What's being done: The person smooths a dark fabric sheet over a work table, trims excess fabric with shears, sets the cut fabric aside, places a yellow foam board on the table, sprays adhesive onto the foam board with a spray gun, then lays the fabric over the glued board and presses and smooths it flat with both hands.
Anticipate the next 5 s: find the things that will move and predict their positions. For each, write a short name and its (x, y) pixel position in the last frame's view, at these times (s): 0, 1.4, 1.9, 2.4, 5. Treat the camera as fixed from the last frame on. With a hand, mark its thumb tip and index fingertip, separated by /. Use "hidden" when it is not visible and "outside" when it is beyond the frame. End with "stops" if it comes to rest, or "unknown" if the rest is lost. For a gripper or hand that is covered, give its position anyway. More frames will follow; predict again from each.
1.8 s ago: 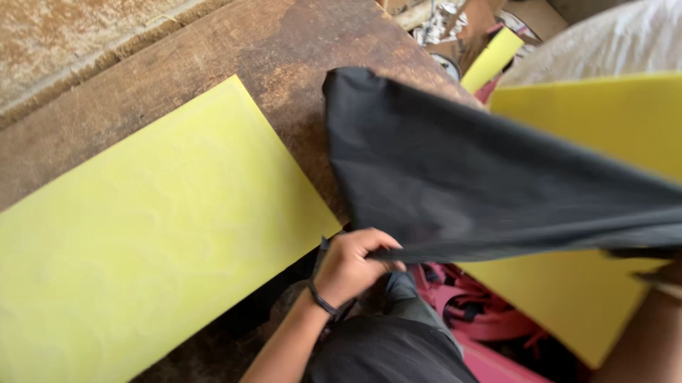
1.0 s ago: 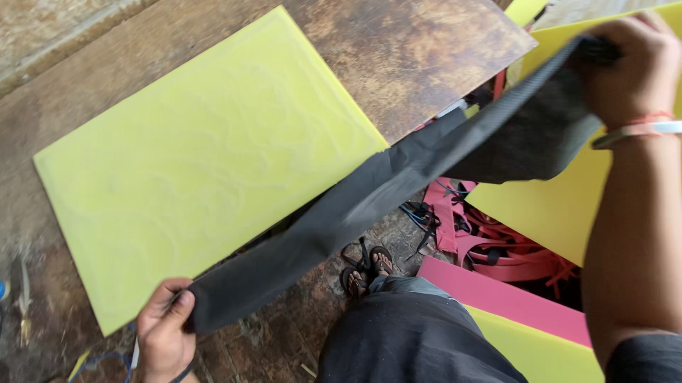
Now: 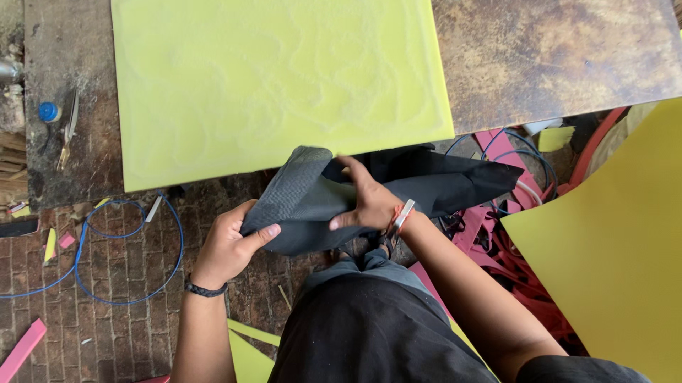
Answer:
black fabric sheet: (346, 202) (179, 234) (176, 248) (231, 190) (256, 50)
right hand: (339, 221)/(340, 167) (407, 216)/(408, 218) (423, 220)/(424, 207) (566, 102)/(570, 88) outside

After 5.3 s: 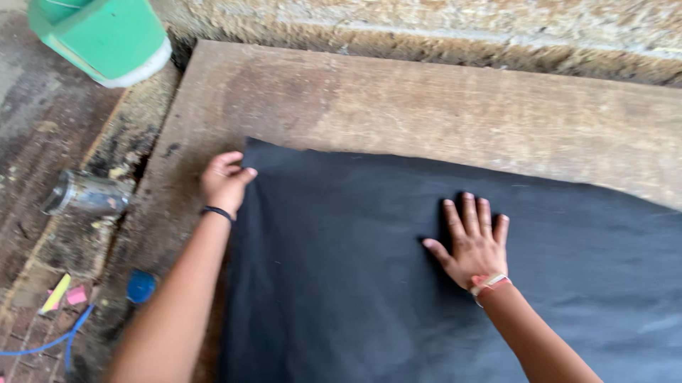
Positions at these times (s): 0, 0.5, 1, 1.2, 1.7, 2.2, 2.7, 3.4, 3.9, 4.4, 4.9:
black fabric sheet: (437, 287) (417, 281) (376, 300) (386, 316) (370, 356) outside outside outside outside (601, 374) (584, 343)
left hand: (255, 170)/(240, 151) (276, 229)/(260, 213) (248, 376)/outside outside outside (287, 381)/(278, 331) outside/(468, 347) outside outside outside (585, 283)/(572, 234)
right hand: (427, 241)/(449, 199) (291, 210)/(301, 170) (294, 222)/(301, 185) (295, 272)/(297, 230) outside/(231, 379) outside outside outside outside outside (653, 329)/(675, 289)

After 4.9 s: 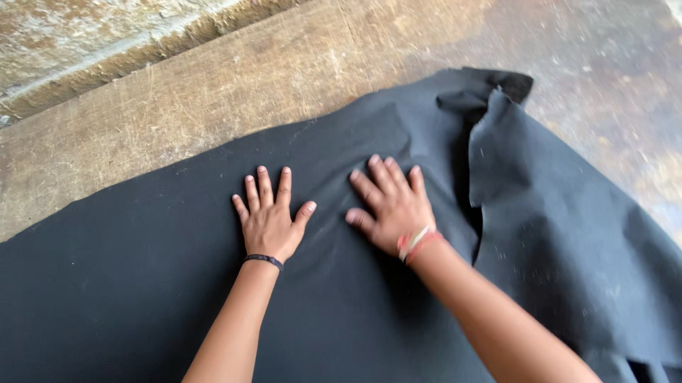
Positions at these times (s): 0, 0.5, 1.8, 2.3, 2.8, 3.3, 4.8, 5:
black fabric sheet: (320, 255) (313, 249) (307, 313) (281, 292) (219, 289) (206, 275) (321, 276) (286, 287)
left hand: (311, 203)/(283, 168) (303, 165)/(288, 136) (424, 351)/(398, 299) outside (136, 311)/(111, 279) (122, 228)/(93, 204) (326, 246)/(308, 202) (348, 309)/(331, 265)
right hand: (348, 216)/(357, 172) (313, 204)/(318, 149) (469, 378)/(512, 334) (485, 321)/(528, 281) (186, 258)/(193, 212) (152, 220)/(160, 179) (436, 344)/(486, 306) (463, 380)/(508, 340)

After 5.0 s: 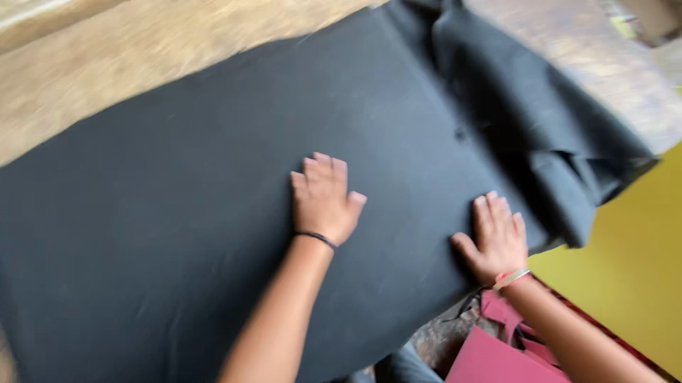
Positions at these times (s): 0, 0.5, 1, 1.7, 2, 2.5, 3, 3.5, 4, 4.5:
black fabric sheet: (298, 191) (243, 226) (224, 211) (225, 192) (221, 190) (290, 185) (315, 169) (325, 184) (308, 247) (287, 298)
left hand: (357, 197)/(338, 162) (247, 335)/(196, 322) (169, 358)/(108, 362) (97, 215)/(38, 208) (93, 220)/(29, 214) (84, 235)/(23, 225) (299, 186)/(255, 161) (350, 202)/(320, 170) (341, 340)/(310, 310) outside/(330, 359)
right hand: (456, 236)/(484, 197) (258, 306)/(249, 259) (145, 338)/(117, 299) (47, 204)/(33, 171) (24, 203)/(11, 166) (192, 123)/(190, 84) (343, 40)/(371, 9) (412, 147)/(444, 114) (421, 257)/(442, 216) (410, 260)/(430, 224)

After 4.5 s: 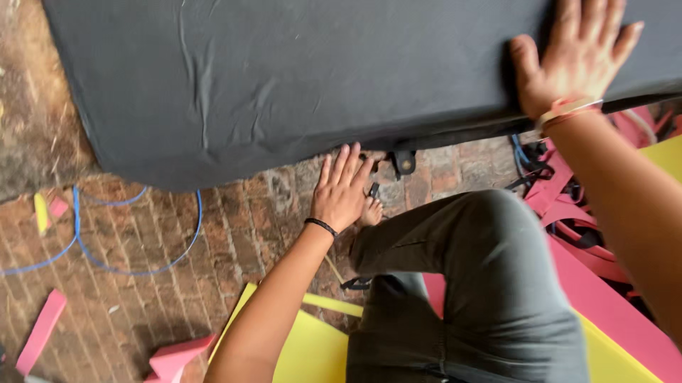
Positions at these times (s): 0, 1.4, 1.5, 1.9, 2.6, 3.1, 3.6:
left hand: (360, 188)/(361, 158) (317, 218)/(316, 217) (318, 222)/(318, 222) (317, 228)/(313, 227) (325, 203)/(323, 204) (372, 191)/(376, 181) (331, 201)/(325, 187)
right hand: (517, 39)/outside (529, 36)/outside (530, 40)/outside (533, 47)/outside (532, 46)/outside (529, 42)/outside (512, 34)/outside

